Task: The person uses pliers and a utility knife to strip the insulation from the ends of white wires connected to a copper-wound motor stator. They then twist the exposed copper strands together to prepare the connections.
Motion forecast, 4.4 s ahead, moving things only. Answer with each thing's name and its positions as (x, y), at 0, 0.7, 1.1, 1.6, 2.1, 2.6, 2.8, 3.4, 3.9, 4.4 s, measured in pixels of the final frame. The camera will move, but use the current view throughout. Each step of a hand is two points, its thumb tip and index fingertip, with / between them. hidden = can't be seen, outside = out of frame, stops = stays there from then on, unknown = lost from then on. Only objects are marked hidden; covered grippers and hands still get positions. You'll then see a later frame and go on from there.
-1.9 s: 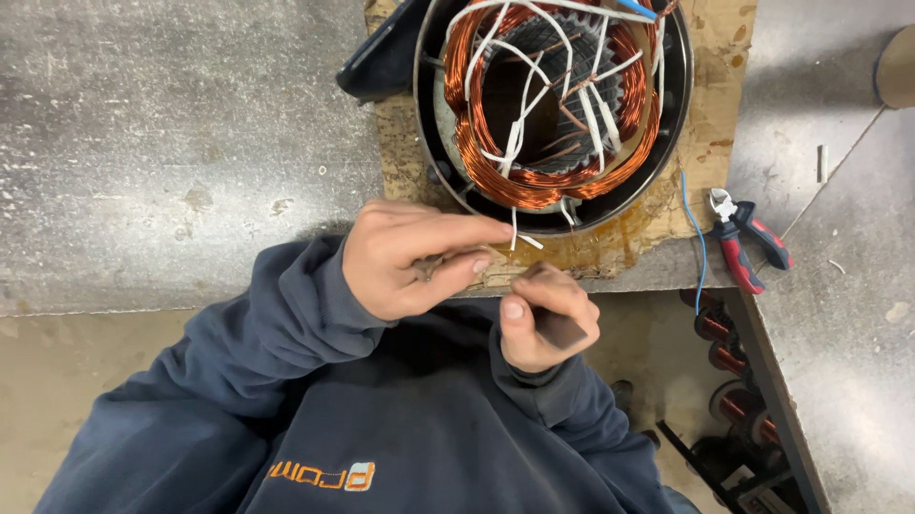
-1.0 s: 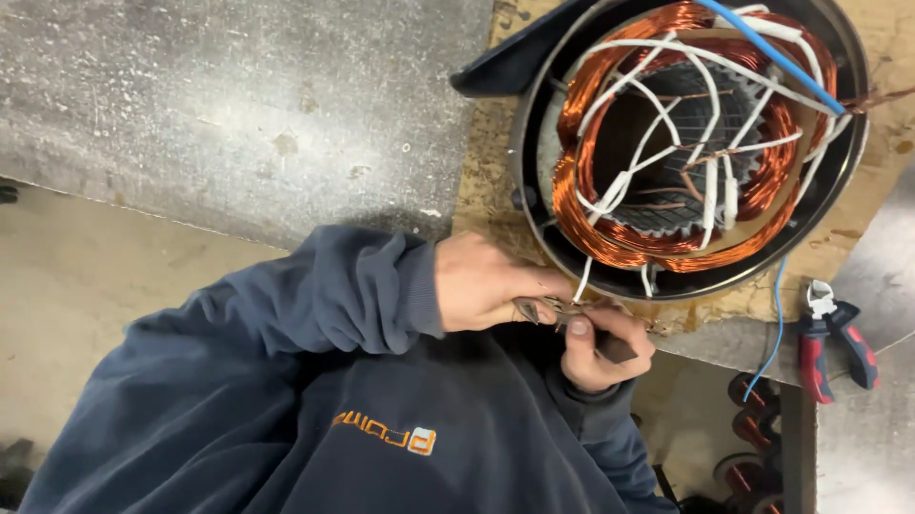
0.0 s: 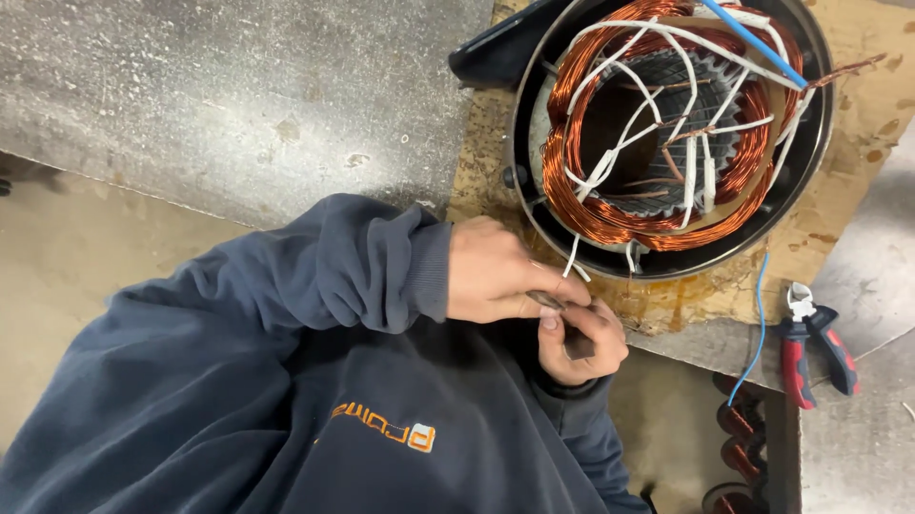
small metal pliers: (543, 298) (541, 298) (541, 297) (533, 305) (565, 309) (564, 297) (565, 293) (566, 294) (559, 294) (550, 295)
flat steel utility knife: (578, 343) (574, 340) (572, 342) (621, 355) (587, 302) (592, 282) (606, 271) (586, 295) (598, 286) (605, 291)
white-sleeved copper lead wire: (572, 257) (571, 252) (574, 252) (584, 248) (604, 247) (596, 238) (596, 232) (595, 237) (596, 235) (610, 238)
left hand: (543, 315)/(583, 297) (540, 312)/(575, 293) (551, 331)/(555, 306) (558, 336)/(522, 292) (558, 317)/(570, 303) (558, 314)/(553, 292) (561, 310)/(560, 293) (557, 310)/(555, 294) (555, 312)/(567, 299) (563, 317)/(568, 300)
right hand: (552, 308)/(568, 303) (552, 303)/(565, 299) (553, 306)/(568, 303) (584, 343)/(621, 310) (590, 311)/(604, 290) (615, 284)/(628, 268) (613, 282)/(623, 267) (613, 297)/(624, 279) (614, 284)/(629, 276) (608, 279)/(623, 278)

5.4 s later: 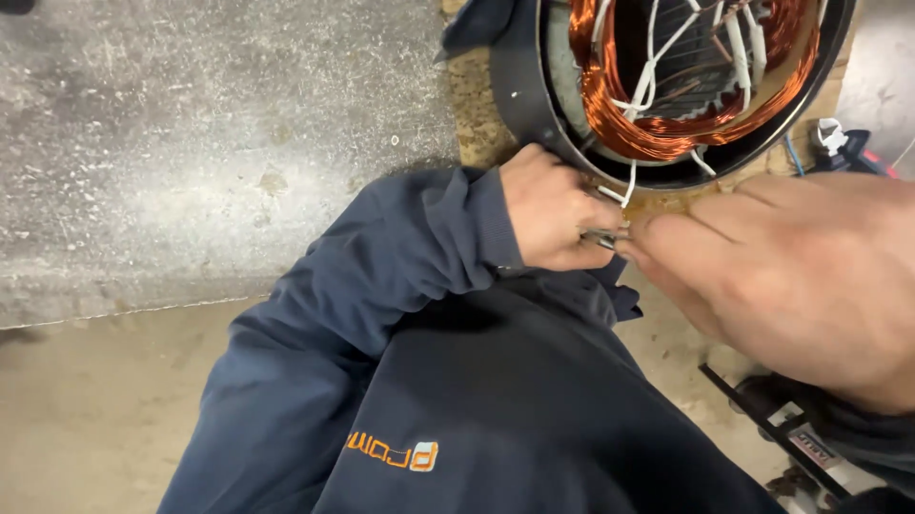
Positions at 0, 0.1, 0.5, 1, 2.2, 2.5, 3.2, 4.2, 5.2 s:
small metal pliers: (599, 237) (603, 239) (611, 237) (614, 240) (610, 242) (602, 241) (608, 244) (540, 241) (544, 252)
flat steel utility knife: (623, 236) hidden hidden hidden (630, 225) (621, 247) (640, 235) (582, 221) (627, 291)
white-sleeved copper lead wire: (631, 186) (630, 185) (643, 182) (645, 184) (639, 186) (637, 186) (638, 189) (578, 191) (575, 200)
left hand: (603, 255)/(599, 233) (599, 252)/(597, 235) (603, 255)/(591, 235) (608, 253)/(587, 232) (600, 256)/(588, 231) (599, 255)/(588, 232) (593, 263)/(597, 232) (573, 291)/(535, 258) (582, 262)/(552, 247)
right hand: (638, 260)/(678, 250) (631, 255)/(662, 232) (647, 258)/(682, 240) (640, 274)/(673, 258) (677, 255)/(677, 224) (660, 268)/(665, 233) (684, 251)/(695, 219) (586, 229)/(611, 214) (627, 332)/(632, 260)

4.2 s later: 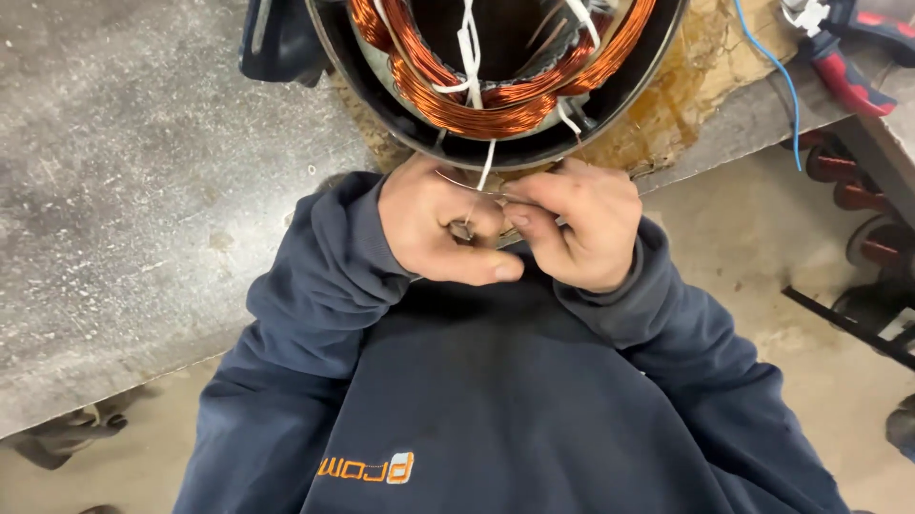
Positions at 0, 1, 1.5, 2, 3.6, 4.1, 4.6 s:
flat steel utility knife: (500, 197) (583, 256) (515, 213) (503, 211) hidden hidden hidden
left hand: (510, 273)/(464, 247) (519, 238)/(481, 232) (509, 242)/(494, 229) (507, 244)/(501, 228) unknown
right hand: (512, 202)/(524, 182) (591, 300)/(581, 220) (547, 233)/(552, 209) (530, 222)/(537, 202) (564, 256)/(588, 229) (563, 237)/(584, 191) (582, 247)/(597, 197)

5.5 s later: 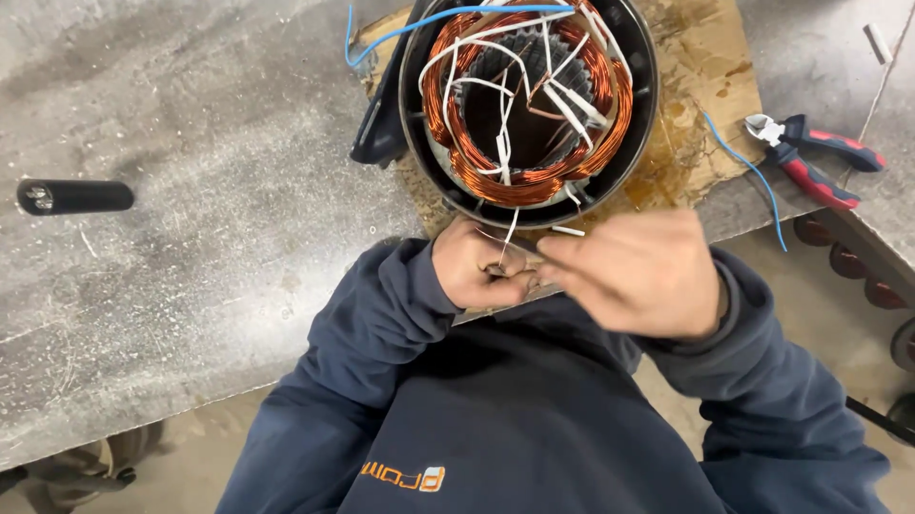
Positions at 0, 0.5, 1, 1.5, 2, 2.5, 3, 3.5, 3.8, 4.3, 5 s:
flat steel utility knife: (523, 251) (527, 244) (563, 239) (525, 257) (516, 243) (514, 249) (514, 264) (524, 256) (529, 251) (526, 253) (547, 267)
left hand: (526, 281)/(502, 283) (535, 285)/(512, 285) (531, 317)/(487, 301) (524, 316)/(485, 310) (526, 320)/(487, 304) (528, 322)/(486, 299) (528, 322)/(485, 300) (516, 326)/(480, 311) (516, 327)/(481, 305) (518, 327)/(480, 299) (535, 322)/(492, 302)
right hand: (547, 281)/(549, 254) (549, 277)/(549, 252) (584, 281)/(574, 253) (550, 273)/(552, 234) (553, 264)/(537, 241) (558, 267)/(537, 244) (548, 268)/(537, 248) (540, 258)/(537, 243) (549, 252)/(542, 236) (543, 259)/(542, 243) (556, 286)/(541, 244)

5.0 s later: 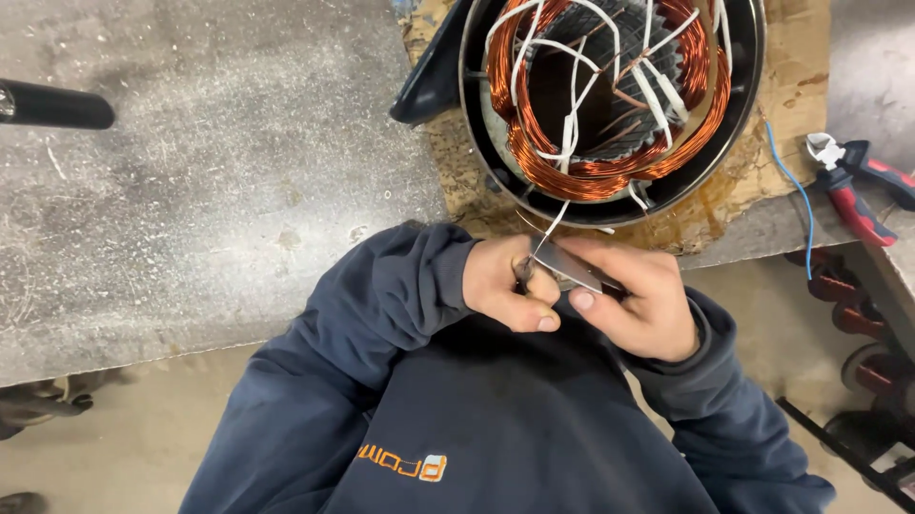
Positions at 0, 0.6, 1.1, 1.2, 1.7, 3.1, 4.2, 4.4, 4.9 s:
flat steel utility knife: (569, 267) (538, 247) (545, 254) (558, 249) (550, 258) (566, 227) (567, 231) (572, 231) (571, 246)
white-sleeved copper lead wire: (558, 218) (555, 216) (551, 213) (549, 213) (544, 213) (538, 210) (532, 214) (528, 213) (523, 214)
right hand: (574, 289)/(567, 241) (563, 252)/(553, 228) (569, 258)/(558, 231) (574, 259)/(563, 232) (570, 266)/(563, 237) (576, 258)/(575, 233) (573, 261)/(574, 235) stops

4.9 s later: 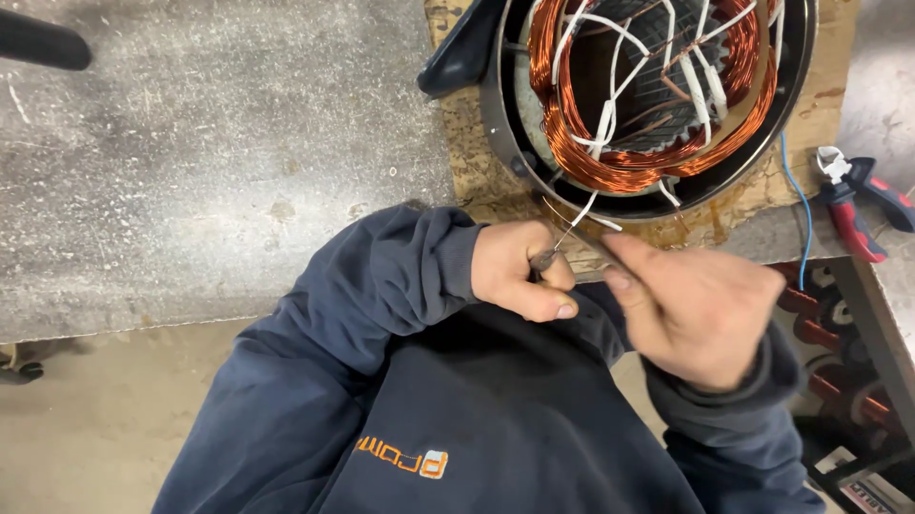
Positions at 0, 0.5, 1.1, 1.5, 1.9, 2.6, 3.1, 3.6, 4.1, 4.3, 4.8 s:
small metal pliers: (542, 261) (553, 263) (545, 270) (550, 274) (568, 271) (720, 282) (676, 274) (534, 267) (472, 192) (444, 158) (444, 158)
flat steel utility knife: (600, 248) (613, 253) (679, 279) (606, 269) (666, 257) (714, 241) (712, 267) (814, 390) (659, 342) (613, 310) (615, 285)
white-sleeved copper lead wire: (585, 210) (582, 214) (517, 228) (517, 228) (517, 228) (517, 228) (517, 228) (517, 228) (517, 228) (517, 228) hidden
left hand: (568, 314)/(519, 297) (572, 306)/(530, 291) (525, 269)/(508, 261) (548, 258)/(537, 255) (558, 248)/(548, 244) (499, 178)/(495, 176) (502, 206)/(498, 200) (486, 261)/(481, 251) (468, 230)/(492, 212) (503, 254)/(526, 242) (587, 255)/(628, 248)
right hand: (602, 270)/(607, 240) (615, 278)/(621, 246) (673, 312)/(709, 259) (628, 282)/(644, 258) (694, 293)/(694, 251) (733, 271)/(744, 256) (746, 310)/(755, 274) (814, 389)/(811, 377) (640, 365)/(646, 328) (597, 318)/(635, 302) (580, 268)/(616, 260)

